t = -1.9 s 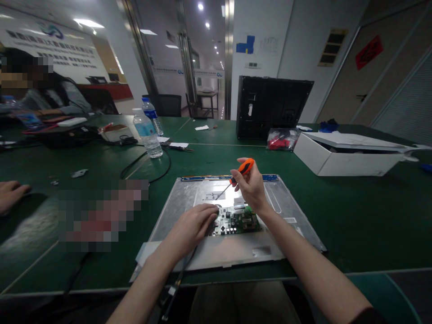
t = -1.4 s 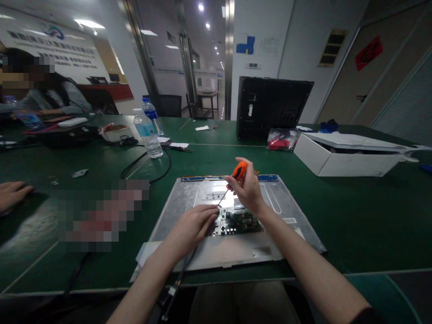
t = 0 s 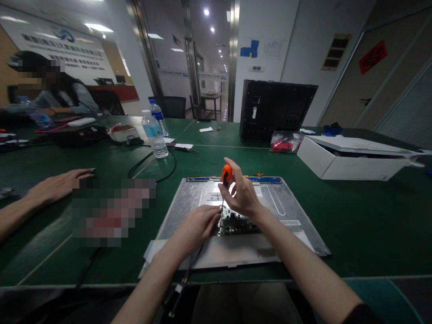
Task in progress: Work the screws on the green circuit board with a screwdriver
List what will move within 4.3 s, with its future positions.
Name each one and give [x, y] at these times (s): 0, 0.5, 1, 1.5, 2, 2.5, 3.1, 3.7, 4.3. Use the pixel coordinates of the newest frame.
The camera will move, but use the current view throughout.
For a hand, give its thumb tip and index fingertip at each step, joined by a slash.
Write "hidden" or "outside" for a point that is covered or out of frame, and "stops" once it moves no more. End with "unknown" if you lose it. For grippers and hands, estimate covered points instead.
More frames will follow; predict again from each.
left hand: [219, 216]/[225, 217] [218, 216]/[225, 213] [219, 216]/[225, 212] [219, 217]/[225, 211] [214, 225]/[225, 211] [217, 229]/[225, 214] [222, 232]/[224, 212] stops

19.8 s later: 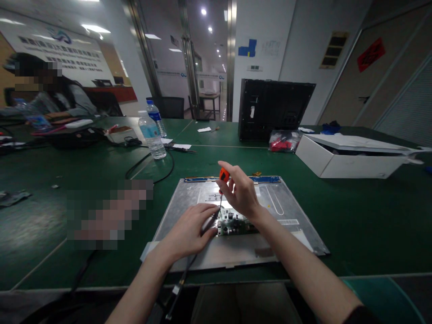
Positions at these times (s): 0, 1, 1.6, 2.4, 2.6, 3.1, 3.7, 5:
orange-handled screwdriver: [223, 180] [224, 180] [223, 181] [223, 180] [223, 179] [222, 180] [221, 181] [257, 173]
left hand: [215, 229]/[221, 212] [215, 229]/[222, 211] [215, 229]/[221, 211] [215, 229]/[221, 211] [215, 229]/[221, 211] [215, 229]/[221, 211] [215, 229]/[221, 212] [214, 217]/[221, 211]
right hand: [220, 182]/[217, 165] [218, 183]/[218, 166] [218, 183]/[219, 166] [221, 182]/[219, 164] [221, 182]/[219, 165] [217, 183]/[217, 165] [216, 185]/[217, 166] [256, 167]/[262, 159]

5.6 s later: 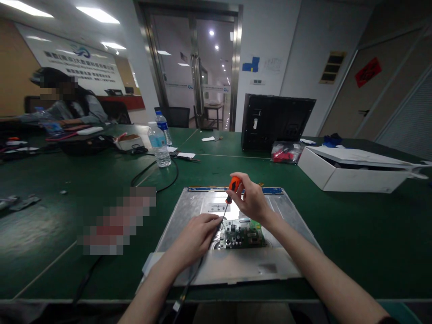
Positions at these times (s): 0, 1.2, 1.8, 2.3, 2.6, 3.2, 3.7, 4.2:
right hand: [229, 191]/[231, 178] [219, 188]/[226, 185] [207, 191]/[224, 192] [213, 187]/[229, 192] [222, 189]/[224, 183] [223, 192]/[226, 188] [225, 189]/[225, 186] [220, 189]/[223, 185]

